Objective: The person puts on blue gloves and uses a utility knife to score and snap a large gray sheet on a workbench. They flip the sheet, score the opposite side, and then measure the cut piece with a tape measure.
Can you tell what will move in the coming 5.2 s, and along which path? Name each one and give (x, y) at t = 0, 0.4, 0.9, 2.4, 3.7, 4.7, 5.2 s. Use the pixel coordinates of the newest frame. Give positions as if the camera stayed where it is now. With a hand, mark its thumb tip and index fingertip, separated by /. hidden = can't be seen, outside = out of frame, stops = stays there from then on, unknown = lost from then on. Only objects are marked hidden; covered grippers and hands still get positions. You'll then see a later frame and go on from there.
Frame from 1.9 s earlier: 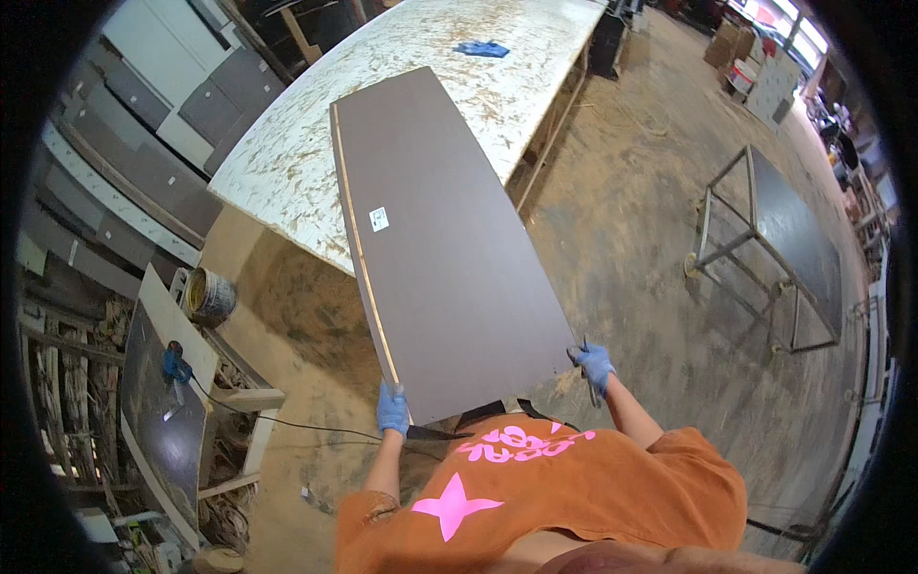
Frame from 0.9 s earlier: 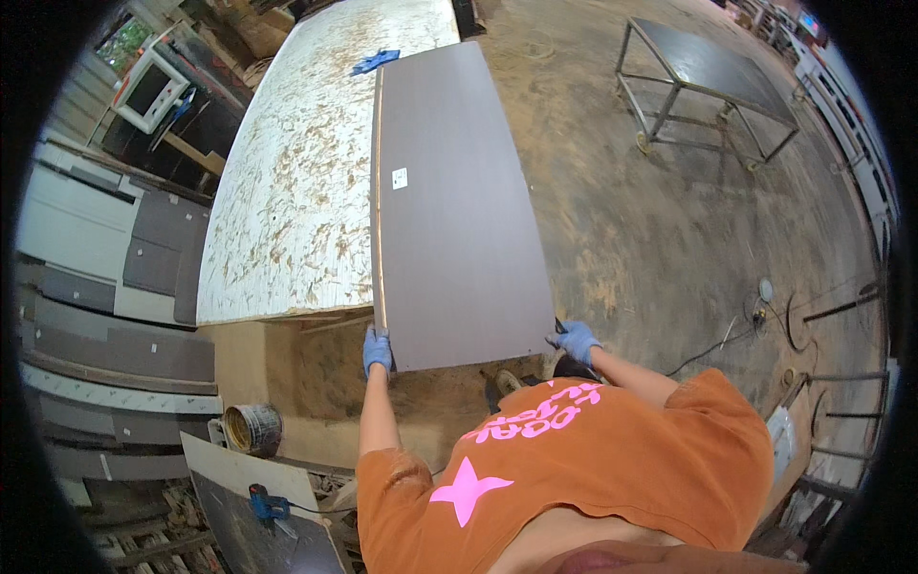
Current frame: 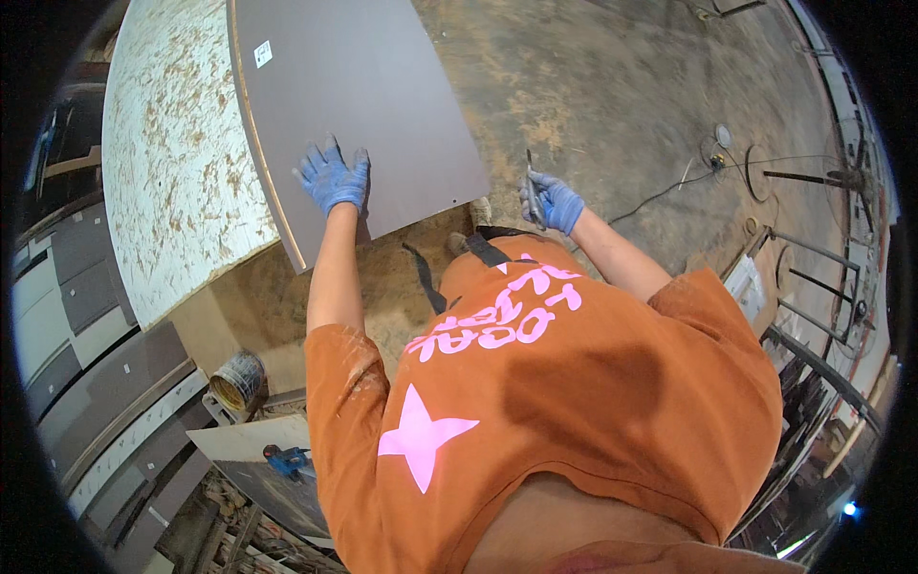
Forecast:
large gray board: (351, 93) (347, 97) (346, 104) (337, 121) (333, 88) (333, 28) (322, 15)
utility knife: (534, 191) (496, 172) (504, 188) (421, 240) (486, 264) outside (397, 1)
left hand: (360, 153)/(324, 137) (362, 154)/(327, 136) (365, 157)/(329, 138) (340, 204)/(340, 164) (342, 197)/(336, 157) (382, 71)/(355, 50) (345, 24)/(318, 22)
right hand: (532, 168)/(521, 181) (482, 143)/(462, 155) (489, 152)/(464, 158) (442, 221)/(420, 205) (501, 244)/(486, 241) outside (391, 3)/(400, 5)

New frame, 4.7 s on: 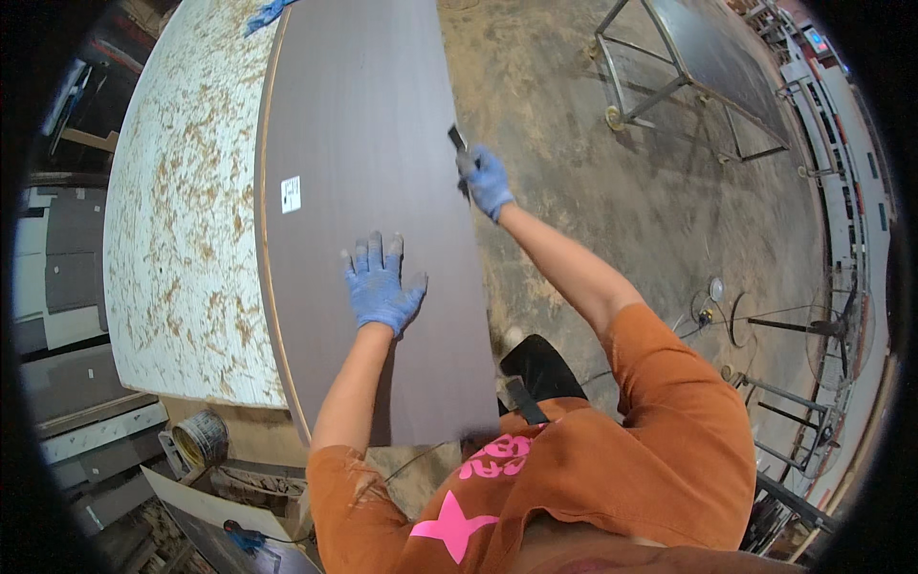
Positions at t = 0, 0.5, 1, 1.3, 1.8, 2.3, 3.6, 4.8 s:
large gray board: (370, 194) (360, 157) (364, 106) (369, 104) (391, 69) (399, 86) (431, 79) (426, 63)
utility knife: (463, 155) (445, 175) outside (430, 30) outside (529, 34) (561, 40) (430, 7)
left hand: (414, 270)/(389, 232) (383, 182)/(354, 166) (368, 154)/(336, 137) (285, 69)/(260, 77) (329, 28)/(307, 37) (361, 28)/(336, 34) (389, 26)/(364, 30) (408, 21)/(387, 20)
right hand: (455, 158)/(463, 172) (440, 179)/(447, 180) outside (424, 21)/(433, 24) outside (510, 24)/(516, 38) (542, 37)/(529, 41) outside/(415, 7)

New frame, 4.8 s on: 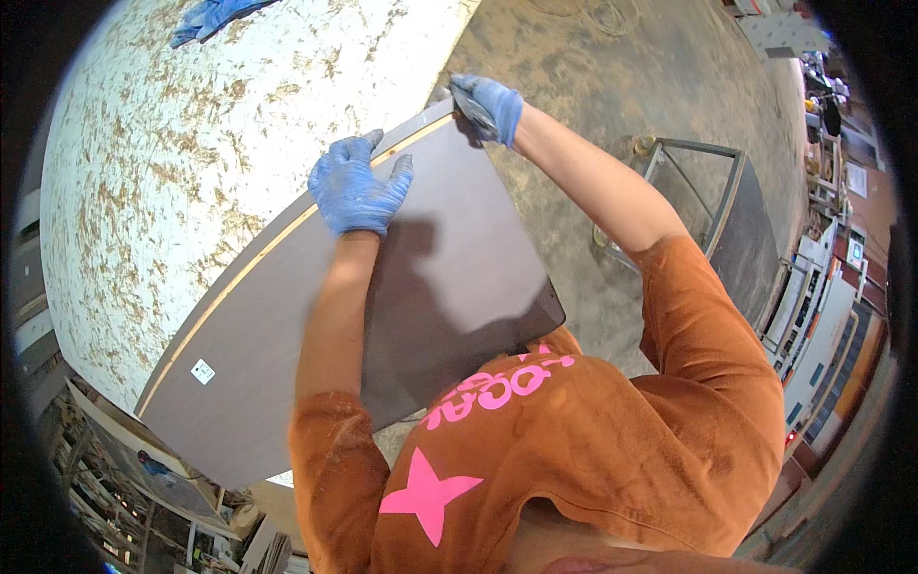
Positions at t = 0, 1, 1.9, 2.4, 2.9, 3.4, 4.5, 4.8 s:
large gray board: (380, 309) (348, 292) (286, 320) (268, 335) (270, 314) (282, 320) (274, 306) (279, 299)
utility knife: (466, 112) (545, 293) (544, 242) (527, 207) (514, 119) (471, 45) (256, 313) (256, 313)
left hand: (405, 162)/(378, 136) (347, 125)/(311, 98) (312, 371)/(283, 381) (319, 374)/(329, 361) (346, 327)/(360, 323) (362, 290)/(370, 277) (341, 387)/(314, 384) (340, 378)/(309, 370)
right hand: (452, 71)/(444, 100) (541, 252)/(521, 254) (543, 199)/(512, 204) (522, 153)/(506, 181) (507, 68)/(484, 91) (459, 4)/(449, 19) (396, 320)/(395, 308) (510, 337)/(502, 338)

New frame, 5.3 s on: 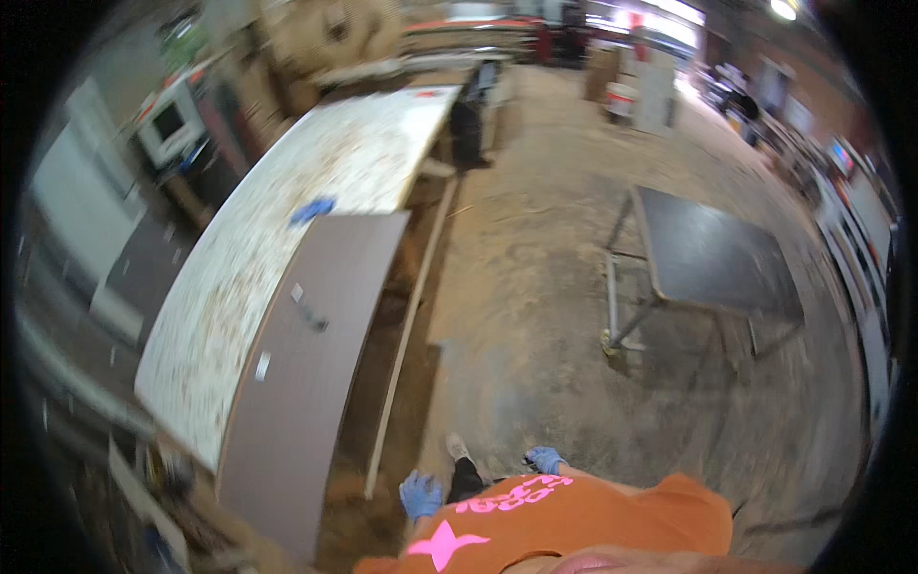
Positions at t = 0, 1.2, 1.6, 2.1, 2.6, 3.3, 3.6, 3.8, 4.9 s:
metal try square: hidden (162, 561) (162, 561) (162, 561) (159, 557) (147, 548) (140, 543) (149, 530) outside
left hand: (432, 483)/(425, 475) outside outside (195, 572)/outside (177, 557)/(175, 561) (154, 520)/(148, 518) (158, 522)/(151, 515) (174, 535)/(168, 524) outside
right hand: (520, 454)/(521, 460) (289, 573)/outside (229, 535)/(235, 537) (215, 521)/(223, 526) (222, 548)/(233, 549) (219, 552)/(229, 554) (198, 548)/(206, 550) (183, 553)/(189, 546) outside

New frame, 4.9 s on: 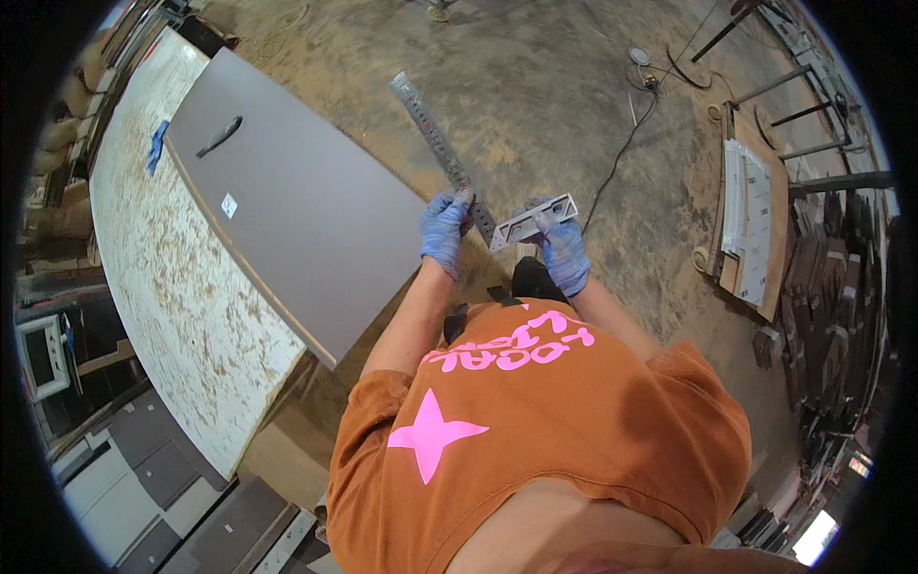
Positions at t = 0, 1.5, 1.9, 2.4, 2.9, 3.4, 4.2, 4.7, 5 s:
large gray board: (294, 208) (294, 208) (294, 208) (294, 208) (246, 152) (214, 134) (180, 117) stops
metal try square: (470, 201) outside outside (218, 33) (169, 97) (155, 117) (161, 138) stops
left hand: (468, 190)/(467, 203) (341, 9)/(347, 12) (283, 25)/(299, 17) (226, 81)/(230, 88) (229, 101)/(228, 108) (190, 130)/(184, 142) (172, 153)/(167, 166) stops
right hand: (537, 212)/(533, 199) outside outside (239, 18)/(238, 20) (177, 92)/(177, 95) (164, 111)/(167, 116) (165, 144)/(166, 146) stops

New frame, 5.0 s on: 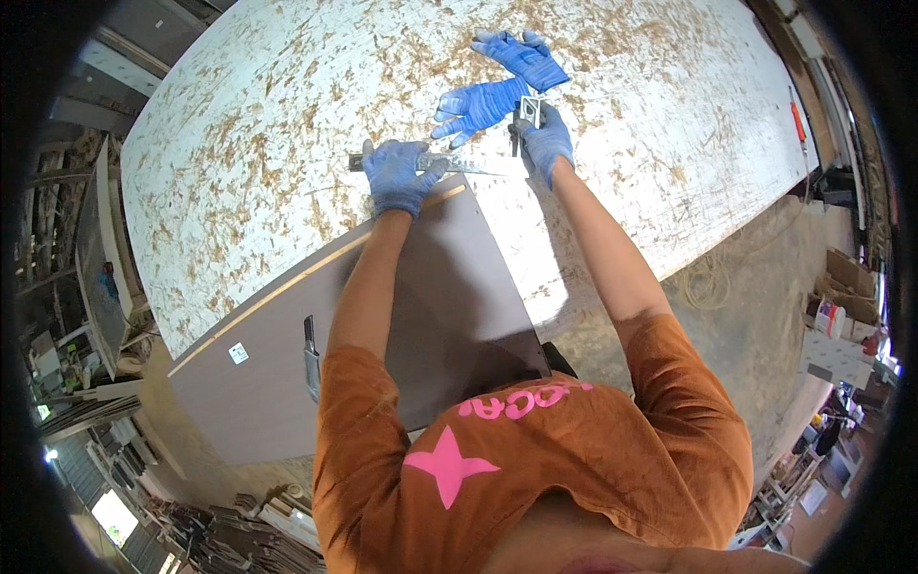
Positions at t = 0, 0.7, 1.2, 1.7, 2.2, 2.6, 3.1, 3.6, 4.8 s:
metal try square: (468, 165) (470, 165) (472, 173) (468, 163) (465, 167) (466, 163) (465, 164) (463, 165) (465, 194)
left hand: (445, 166)/(423, 149) (445, 165)/(424, 149) (446, 165)/(427, 157) (441, 158)/(426, 147) (438, 158)/(426, 149) (438, 157)/(425, 146) (438, 156)/(425, 148) (436, 156)/(424, 148) (444, 198)/(442, 192)
right hand: (516, 122)/(536, 108) (517, 121)/(538, 104) (511, 132)/(534, 103) (510, 118)/(534, 95) (508, 122)/(533, 100) (508, 120)/(533, 99) (508, 121)/(532, 100) (507, 124)/(531, 104) (514, 156)/(534, 133)

